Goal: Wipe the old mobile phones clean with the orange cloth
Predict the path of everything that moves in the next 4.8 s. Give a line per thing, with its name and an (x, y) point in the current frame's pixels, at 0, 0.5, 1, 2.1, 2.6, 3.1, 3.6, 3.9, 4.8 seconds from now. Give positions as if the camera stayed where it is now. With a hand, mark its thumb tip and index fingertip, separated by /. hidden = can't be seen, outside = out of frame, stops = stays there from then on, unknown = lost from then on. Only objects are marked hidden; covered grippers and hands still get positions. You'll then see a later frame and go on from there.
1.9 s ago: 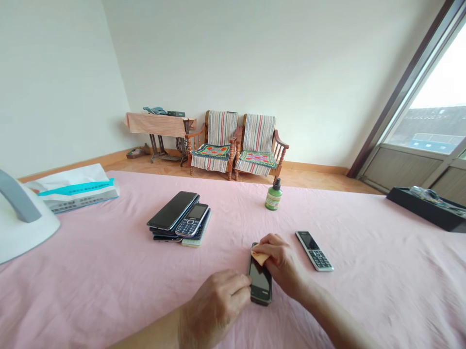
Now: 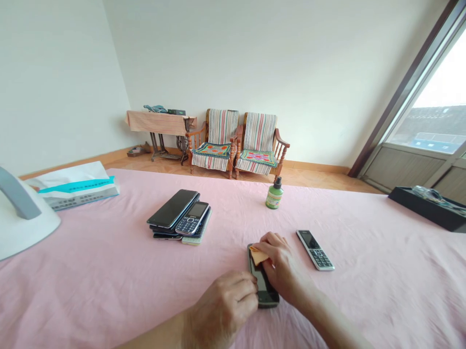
orange cloth: (258, 255) (268, 254) (259, 256) (271, 256) (278, 264) (290, 301) (289, 308) (290, 312) (273, 303)
left hand: (263, 303)/(259, 314) (256, 297)/(257, 320) (255, 298)/(254, 321) (257, 299)/(258, 320) (259, 299)/(262, 318) (263, 297)/(268, 313) (260, 302)/(267, 308) (257, 305)/(265, 297) (262, 312)/(264, 237)
right hand: (272, 258)/(256, 256) (271, 256)/(256, 257) (273, 258)/(252, 254) (278, 260)/(265, 261) (288, 272)/(275, 274) (288, 300)/(277, 310) (288, 306)/(275, 318) (291, 309)/(274, 319) (278, 301)/(259, 306)

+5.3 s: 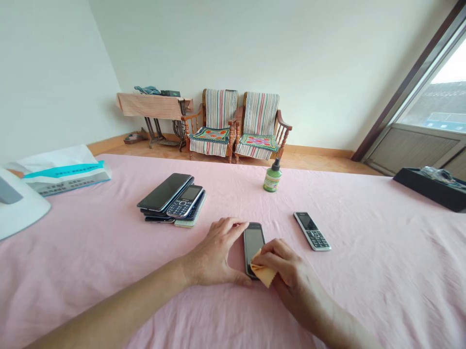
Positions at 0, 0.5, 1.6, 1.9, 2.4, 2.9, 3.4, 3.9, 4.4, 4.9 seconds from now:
orange cloth: (264, 272) (271, 283) (267, 293) (269, 294) (262, 294) (269, 292) (263, 293) (272, 292) (264, 291) (272, 289)
right hand: (272, 271)/(252, 272) (278, 282)/(256, 282) (280, 297)/(257, 286) (277, 296)/(256, 283) (277, 297)/(257, 291) (278, 299)/(256, 284) (279, 299)/(257, 287) (277, 293)/(259, 286) stops

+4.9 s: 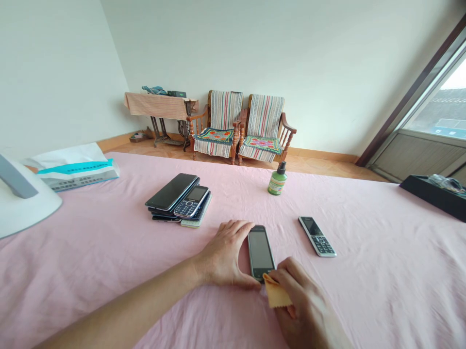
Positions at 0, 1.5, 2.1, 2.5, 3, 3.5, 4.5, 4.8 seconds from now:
black touchscreen phone: (261, 252) (251, 251) stops
orange cloth: (277, 293) (272, 279) (273, 283) (271, 283) (263, 284) (255, 287) (269, 287) (256, 290)
left hand: (260, 286)/(259, 227) (251, 287)/(253, 224) (251, 287)/(255, 225) (252, 286)/(254, 224) (251, 286)/(254, 225) (251, 285)/(254, 225) (252, 287)/(254, 225) (252, 288)/(254, 224)
right hand: (283, 298)/(263, 288) (280, 281)/(266, 289) (277, 284)/(258, 281) (277, 284)/(258, 281) (273, 284)/(251, 281) (271, 287)/(244, 277) (275, 283)/(257, 285) (274, 292)/(244, 282)

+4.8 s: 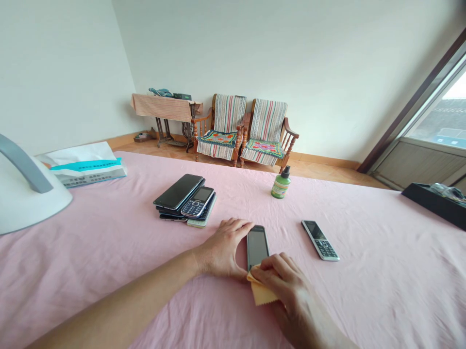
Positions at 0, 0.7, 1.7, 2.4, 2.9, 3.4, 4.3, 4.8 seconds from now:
orange cloth: (261, 290) (274, 285) (259, 290) (283, 283) (277, 288) (275, 281) (279, 269) (268, 239)
right hand: (279, 292)/(250, 282) (283, 286)/(263, 282) (278, 293)/(250, 284) (294, 293)/(272, 283) (285, 287)/(265, 282) (284, 286)/(265, 278) (287, 276)/(270, 268) (274, 242)/(263, 245)

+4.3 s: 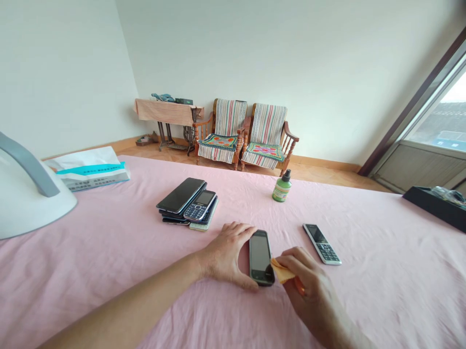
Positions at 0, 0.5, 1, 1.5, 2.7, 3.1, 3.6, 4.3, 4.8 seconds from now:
black touchscreen phone: (261, 258) (261, 258) (261, 258) (261, 257) (259, 246) stops
orange cloth: (282, 272) (271, 242) (271, 241) (273, 247) (284, 257) (281, 235) (267, 259) (269, 258) (276, 251)
left hand: (260, 294)/(262, 232) (259, 293)/(263, 233) (260, 293)/(264, 233) (259, 294)/(263, 231) (254, 268)/(257, 260) (250, 261)/(246, 269) stops
right hand: (290, 279)/(273, 271) (277, 246)/(266, 248) (280, 248)/(268, 249) (278, 250)/(271, 254) (273, 245)/(274, 255) (279, 235)/(273, 236) (270, 260)/(257, 254) (273, 259)/(259, 252) (279, 255)/(265, 247)

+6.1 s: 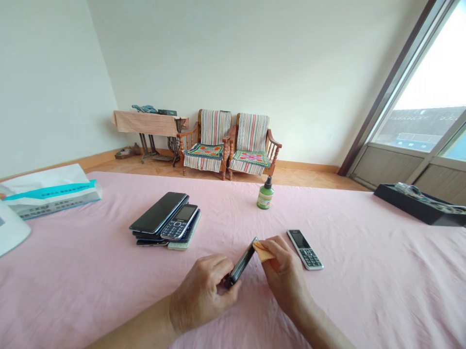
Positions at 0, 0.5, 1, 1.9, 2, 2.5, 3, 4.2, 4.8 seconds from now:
black touchscreen phone: (242, 264) (243, 263) (241, 263) (242, 263) (243, 262) (242, 262) (242, 262) (243, 257) (244, 246)
orange cloth: (264, 252) (264, 245) (264, 252) (265, 247) (262, 257) (258, 262) (249, 283) (261, 256) (271, 270)
left hand: (233, 279)/(230, 288) (233, 279)/(229, 288) (233, 279)/(230, 288) (233, 278)/(231, 287) (233, 279)/(231, 287) (232, 278)/(231, 286) (233, 281)/(235, 285) (232, 273)/(237, 275) (235, 261)/(235, 265)
right hand: (266, 261)/(252, 253) (267, 251)/(256, 245) (265, 258)/(255, 251) (267, 257)/(256, 249) (265, 264)/(252, 256) (263, 268)/(248, 259) (255, 285)/(236, 279) (265, 265)/(251, 254) (262, 251)/(258, 245)

